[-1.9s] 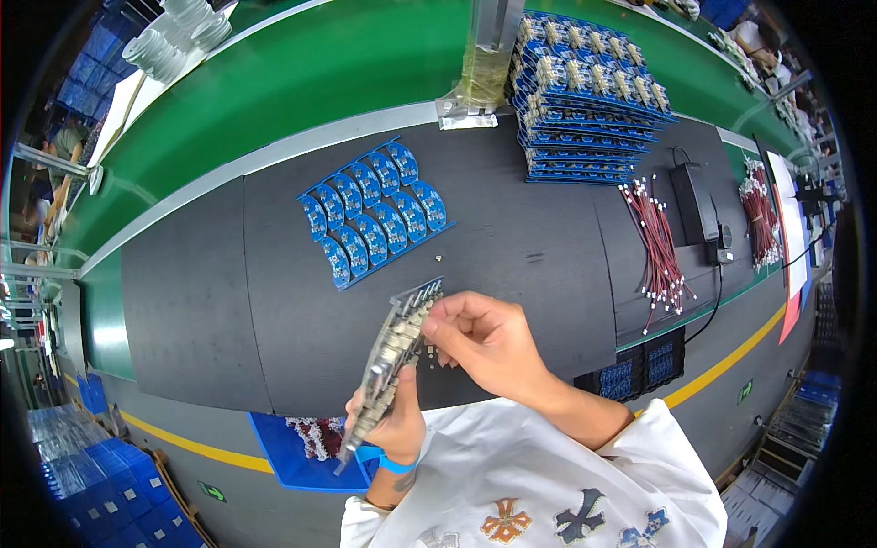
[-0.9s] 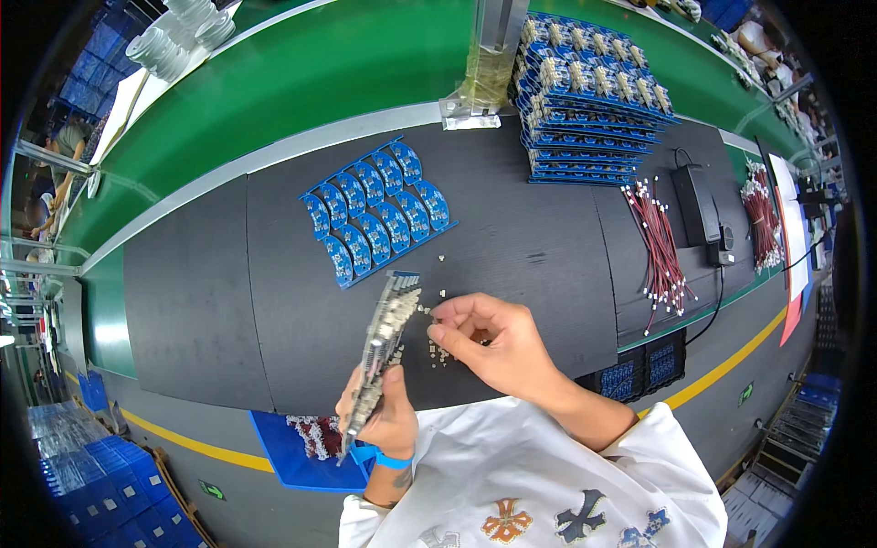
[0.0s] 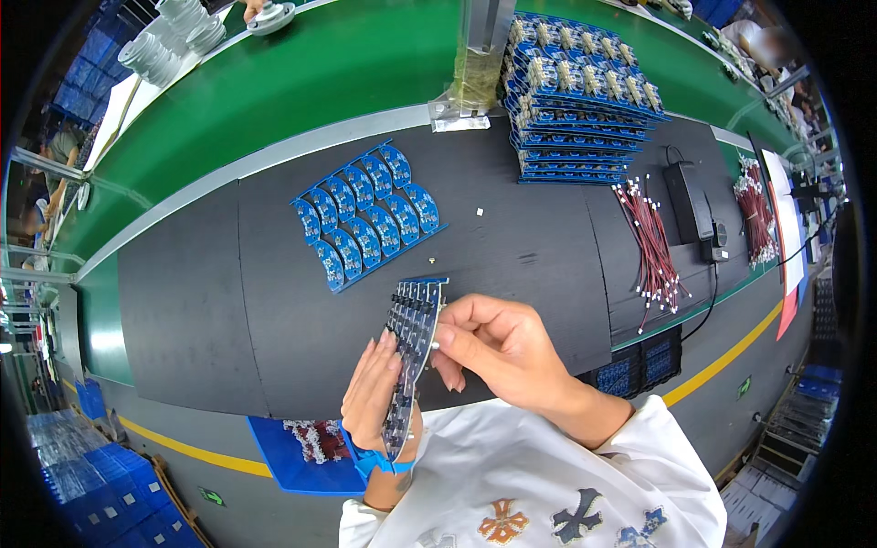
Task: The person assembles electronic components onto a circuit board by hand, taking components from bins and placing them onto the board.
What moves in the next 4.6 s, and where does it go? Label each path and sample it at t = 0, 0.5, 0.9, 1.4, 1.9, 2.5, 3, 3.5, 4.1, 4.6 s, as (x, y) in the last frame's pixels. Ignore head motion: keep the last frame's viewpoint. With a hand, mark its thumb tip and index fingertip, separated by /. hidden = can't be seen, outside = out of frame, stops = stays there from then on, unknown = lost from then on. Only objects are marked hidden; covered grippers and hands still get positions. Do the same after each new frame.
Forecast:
blue circuit board panel with white connectors: (410, 359) (402, 361) (327, 355) (334, 352) (384, 383) (379, 392) (364, 387) (379, 381) stops
left hand: (404, 367)/(392, 357) (402, 375)/(378, 366) (314, 389)/(304, 367) (364, 409)/(316, 358) (408, 414)/(387, 393) (391, 408)/(363, 405) (385, 402)/(350, 393) (394, 387)/(377, 387) (395, 385)/(379, 379) (392, 384)/(380, 380)
right hand: (441, 338)/(432, 341) (450, 343)/(449, 338) (485, 250)/(488, 223) (442, 329)/(432, 304) (441, 317)/(444, 310) (434, 343)/(444, 352) (429, 343)/(436, 332) (427, 330)/(430, 315) (415, 328)/(418, 309) (416, 321)/(418, 300)

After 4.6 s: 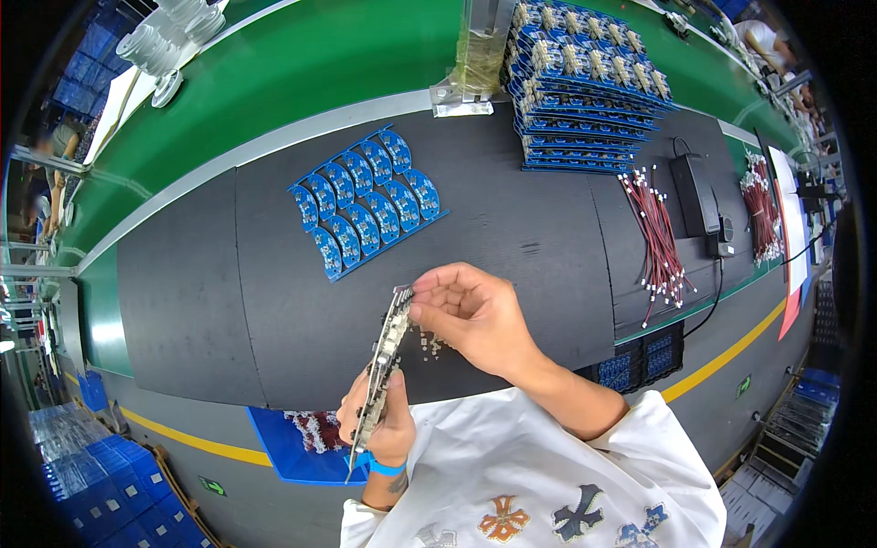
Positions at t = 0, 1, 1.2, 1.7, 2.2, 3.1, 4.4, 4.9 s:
blue circuit board panel with white connectors: (381, 370) (390, 367) (402, 363) (398, 363) (410, 359) (398, 356) (410, 358) (325, 363)
left hand: (390, 375)/(378, 371) (395, 373)/(380, 369) (399, 370)/(389, 363) (399, 369)/(384, 365) (402, 374)/(395, 360) (397, 369)/(377, 368) (401, 368)/(397, 359) (352, 382)/(323, 370)
right hand: (415, 310)/(417, 289) (418, 313)/(418, 289) (425, 316)/(427, 294) (428, 322)/(423, 297) (433, 323)/(431, 299) (430, 321)/(425, 290) (448, 313)/(444, 284) (436, 323)/(438, 308)

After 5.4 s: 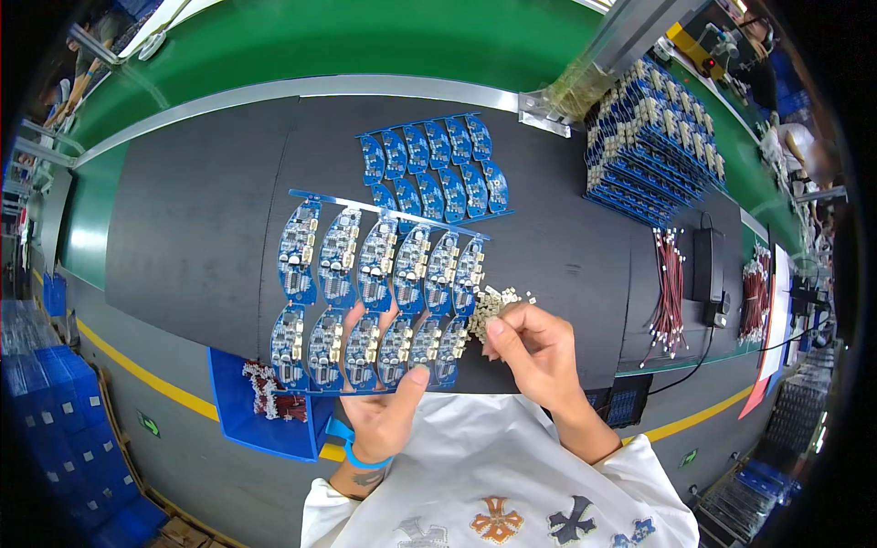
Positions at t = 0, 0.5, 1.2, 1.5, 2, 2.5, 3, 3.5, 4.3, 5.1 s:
blue circuit board panel with white connectors: (377, 299) (404, 321) (405, 322) (409, 326) (405, 327) (407, 323) (415, 317) (412, 310) (413, 307) (421, 301)
left hand: (420, 371)/(360, 309) (442, 376)/(407, 324) (429, 366)/(406, 332) (437, 363)/(417, 331) (433, 359)/(417, 331) (431, 351)/(418, 322) (430, 348)/(420, 325) (429, 344)/(417, 321) (424, 338)/(418, 310) (424, 342)/(416, 308)
right hand: (490, 327)/(499, 340) (476, 334)/(483, 321) (463, 324)/(468, 310) (455, 335)/(458, 318) (448, 326)/(451, 309) (452, 338)/(453, 318) (447, 327)/(449, 308) (450, 341)/(448, 317) (457, 330)/(461, 310) (466, 338)/(470, 311)

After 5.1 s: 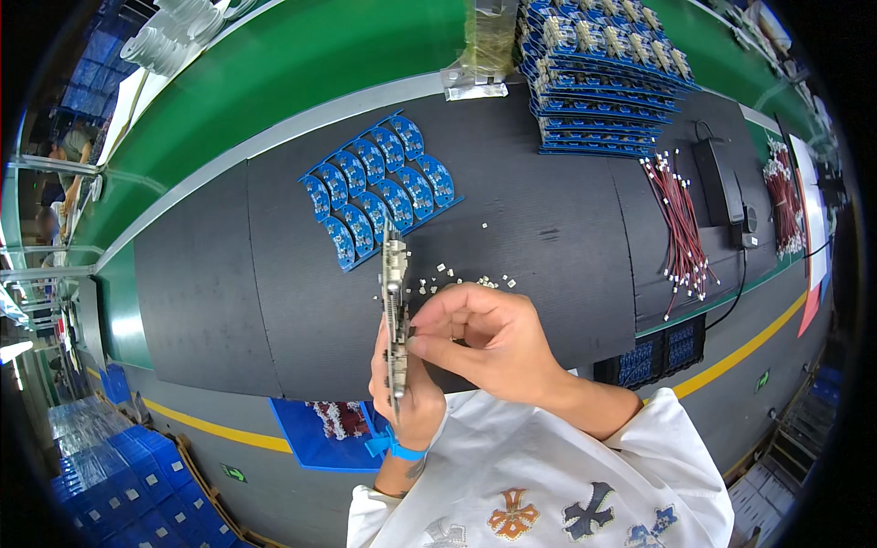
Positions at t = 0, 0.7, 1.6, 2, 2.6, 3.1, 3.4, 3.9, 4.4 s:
blue circuit board panel with white connectors: (395, 315) (407, 312) (312, 347) (294, 365) (298, 365) (486, 320) (481, 326) (506, 325) (642, 12)
left hand: (409, 351)/(389, 323) (415, 352)/(396, 321) (362, 381)/(305, 356) (343, 407)/(280, 375) (353, 416)/(283, 379) (484, 371)/(488, 338) (467, 383)/(468, 341) (476, 393)/(482, 340) (334, 503)/(331, 527)
right hand: (422, 349)/(418, 322) (435, 361)/(427, 330) (488, 261)/(486, 243) (452, 298)/(443, 264) (427, 337)/(405, 301) (510, 307)/(459, 293) (528, 280)/(465, 235) (593, 293)/(582, 277) (719, 77)/(708, 71)

